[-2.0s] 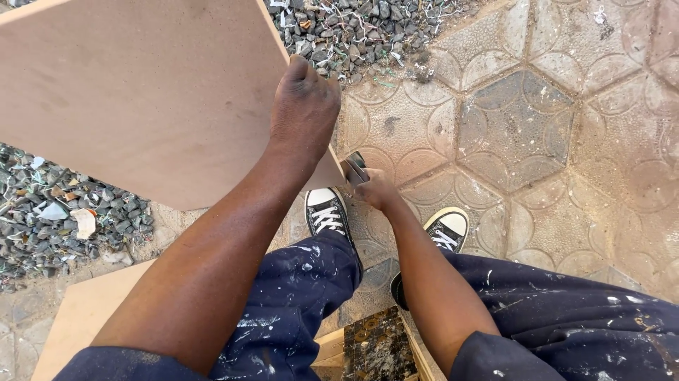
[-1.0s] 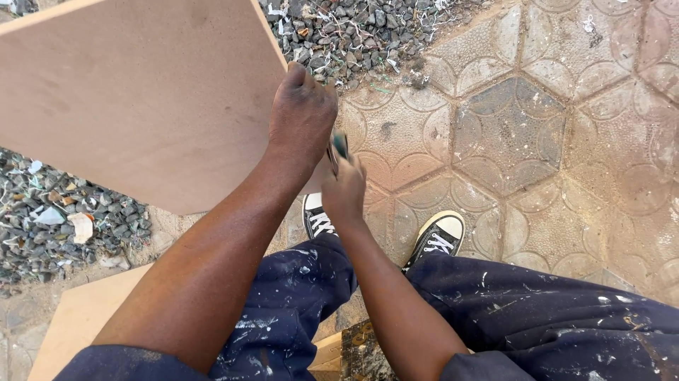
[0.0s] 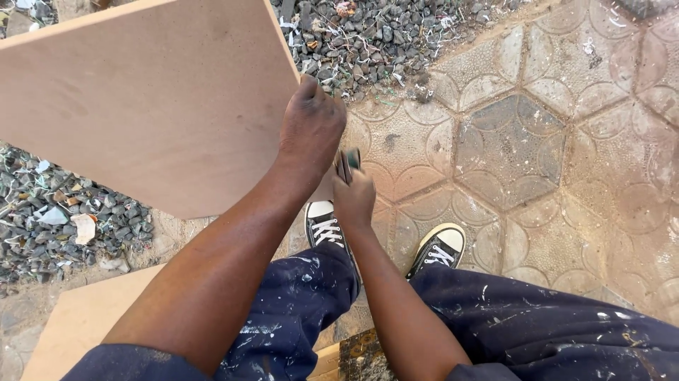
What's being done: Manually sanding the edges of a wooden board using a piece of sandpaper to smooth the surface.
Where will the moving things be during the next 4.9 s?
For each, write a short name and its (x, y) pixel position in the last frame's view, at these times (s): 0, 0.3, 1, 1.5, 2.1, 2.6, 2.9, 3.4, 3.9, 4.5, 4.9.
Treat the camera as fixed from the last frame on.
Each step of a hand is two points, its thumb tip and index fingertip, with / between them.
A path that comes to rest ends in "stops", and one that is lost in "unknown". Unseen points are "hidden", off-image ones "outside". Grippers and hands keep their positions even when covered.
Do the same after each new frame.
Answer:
light brown wooden board: (164, 101) (163, 100) (159, 104) (157, 104) (155, 104) (170, 103) (173, 104) (178, 113) (165, 147) (157, 230) (147, 269)
folded dark green sandpaper: (348, 165) (355, 193) (358, 192) (357, 178) (354, 162) (347, 158) (352, 171) (354, 152) (396, 193) (372, 179) (381, 182)
left hand: (310, 122)/(319, 117) (311, 122)/(322, 117) (314, 110)/(323, 119) (312, 115)/(322, 120) (313, 116)/(322, 120) (320, 117)/(325, 114) (321, 118)/(329, 116) (331, 116)/(335, 121) (300, 92)/(289, 92) (306, 147)/(270, 138) (362, 174)/(325, 175)
right hand: (335, 184)/(333, 186) (342, 207)/(346, 205) (353, 205)/(350, 208) (352, 188)/(354, 199) (343, 174)/(344, 184) (334, 178)/(336, 172) (338, 188)/(335, 188) (351, 178)/(349, 173) (406, 227)/(411, 214) (373, 209)/(375, 215) (367, 211)/(361, 191)

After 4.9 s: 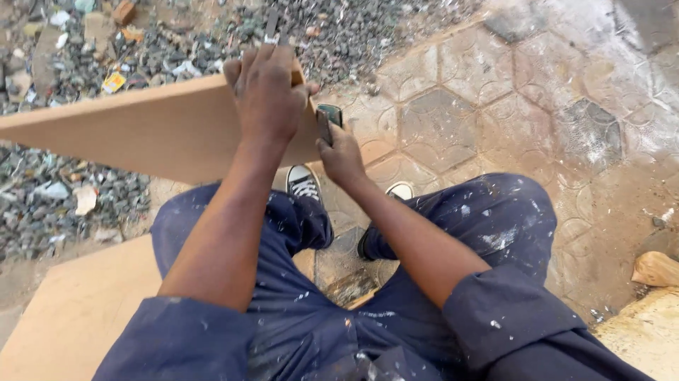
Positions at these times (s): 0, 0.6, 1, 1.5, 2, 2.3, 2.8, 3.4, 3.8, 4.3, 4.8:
light brown wooden board: (180, 132) (184, 126) (197, 118) (202, 114) stops
folded dark green sandpaper: (328, 122) (331, 108) (329, 107) (326, 95) (326, 85) (326, 92) (324, 85) (325, 102) (325, 101) (330, 124) (329, 121)
left hand: (313, 85)/(293, 76) (319, 70)/(308, 71) (312, 61)/(307, 65) (309, 60)/(307, 60) (315, 61)/(310, 61) (314, 56)/(310, 53) (315, 53)/(311, 53) (313, 51)/(309, 50) (313, 49)/(310, 50) (313, 51)/(310, 57) (312, 54)/(308, 56)
right hand: (320, 141)/(315, 132) (322, 132)/(317, 114) (321, 129)/(319, 111) (319, 122)/(314, 89) (320, 112)/(313, 98) (319, 119)/(316, 104) (315, 111)/(312, 89) (315, 131)/(319, 106) (316, 129)/(319, 105) (318, 147)/(327, 119) (320, 145)/(325, 121)

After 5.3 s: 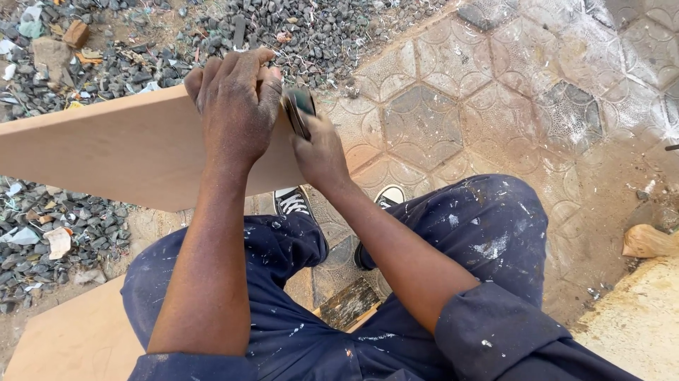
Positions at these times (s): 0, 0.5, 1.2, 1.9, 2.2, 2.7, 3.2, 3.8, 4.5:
light brown wooden board: (161, 144) (164, 141) (146, 141) (142, 148) (139, 146) (135, 148) (141, 146) stops
folded dark green sandpaper: (299, 109) (297, 95) (301, 88) (305, 110) (311, 125) (307, 118) (311, 144) (314, 139) (294, 98)
left hand: (275, 70)/(268, 56) (257, 63)/(259, 42) (259, 60)/(261, 62) (269, 64)/(270, 69) (269, 61)/(267, 69) (267, 52)/(266, 75) (249, 61)/(264, 63) (275, 86)/(249, 61) (248, 103)/(248, 66)
right hand: (297, 134)/(288, 128) (298, 120)/(291, 115) (303, 120)/(298, 109) (276, 123)/(288, 129) (274, 143)/(306, 111) (272, 128)/(299, 111) (280, 153)/(306, 137) (298, 156)/(304, 138) (272, 115)/(285, 117)

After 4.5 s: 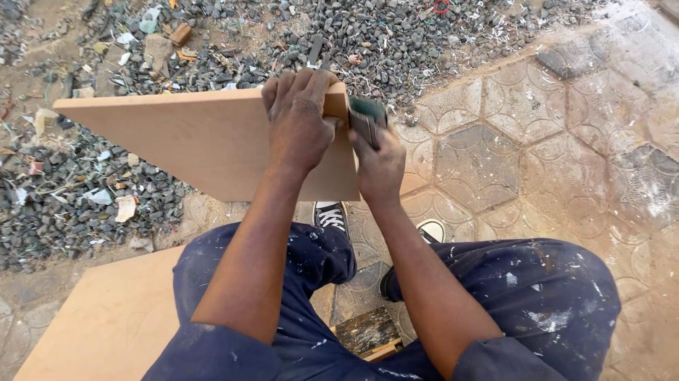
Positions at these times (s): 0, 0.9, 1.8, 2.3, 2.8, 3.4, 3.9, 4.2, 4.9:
folded dark green sandpaper: (367, 120) (365, 126) (364, 164) (363, 131) (327, 178) (323, 176) (329, 137) (365, 124) (374, 132)
left hand: (324, 118)/(333, 85) (327, 116)/(336, 91) (334, 120)/(328, 85) (332, 119)/(333, 83) (312, 100)/(333, 75) (313, 104)/(326, 67) (312, 92)/(331, 79) (332, 98)/(336, 80) (347, 105)/(348, 88)
right hand: (345, 133)/(354, 135) (356, 136)/(350, 138) (355, 173)/(351, 172) (353, 132)/(356, 126) (313, 181)/(318, 155) (315, 189)/(319, 182) (311, 160)/(311, 146) (353, 131)/(352, 118) (356, 136)/(359, 122)

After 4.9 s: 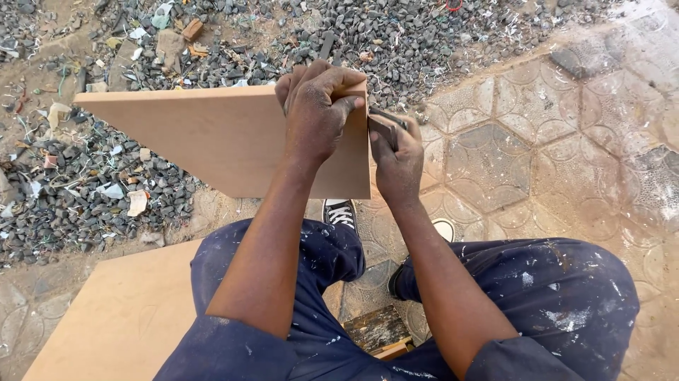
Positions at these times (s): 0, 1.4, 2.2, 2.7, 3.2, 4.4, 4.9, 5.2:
light brown wooden board: (239, 138) (237, 138) (241, 136) (235, 128) (235, 121) (243, 120) (248, 131) (242, 150)
folded dark green sandpaper: (385, 128) (375, 147) (370, 90) (363, 131) (365, 145) (365, 183) (369, 177) (368, 184)
left hand: (358, 101)/(359, 83) (346, 118)/(347, 68) (338, 127)/(335, 57) (337, 125)/(335, 61) (337, 123)/(323, 58) (332, 123)/(328, 62) (332, 118)/(330, 80) (340, 116)/(340, 119)
right hand: (367, 132)/(371, 118) (365, 154)/(364, 158) (364, 119)/(351, 77) (354, 152)/(353, 128) (355, 155)/(355, 140) (359, 191)/(359, 178) (359, 187)/(363, 172) (362, 197)/(363, 185)

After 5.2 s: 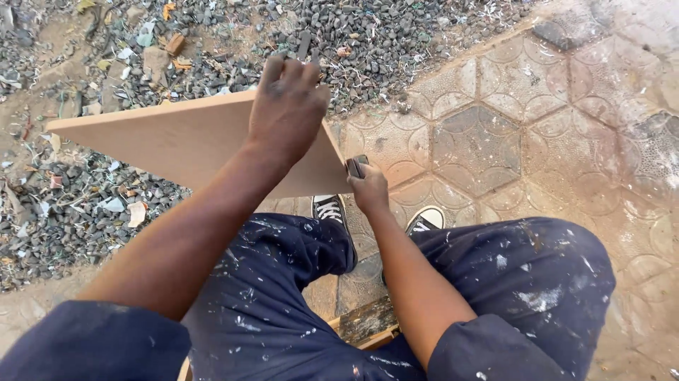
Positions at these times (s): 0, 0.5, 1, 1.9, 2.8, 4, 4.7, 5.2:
light brown wooden board: (212, 143) (210, 133) (210, 121) (215, 115) (207, 112) (229, 176) (225, 195) (238, 189)
folded dark green sandpaper: (356, 166) (351, 150) (343, 137) (351, 165) (354, 184) (392, 116) (392, 121) (401, 129)
left hand: (307, 97)/(308, 101) (313, 127)/(312, 133) (319, 124)/(321, 120) (317, 112)/(323, 116) (314, 115)/(318, 119) (273, 148)/(258, 138) (298, 143)/(303, 151) (325, 141)/(328, 147)
right hand: (351, 179)/(351, 168) (339, 163)/(342, 150) (330, 152)/(325, 151) (335, 168)/(345, 163) (342, 191)/(347, 193) (387, 137)/(383, 117) (393, 130)/(386, 119) (403, 141)/(393, 130)

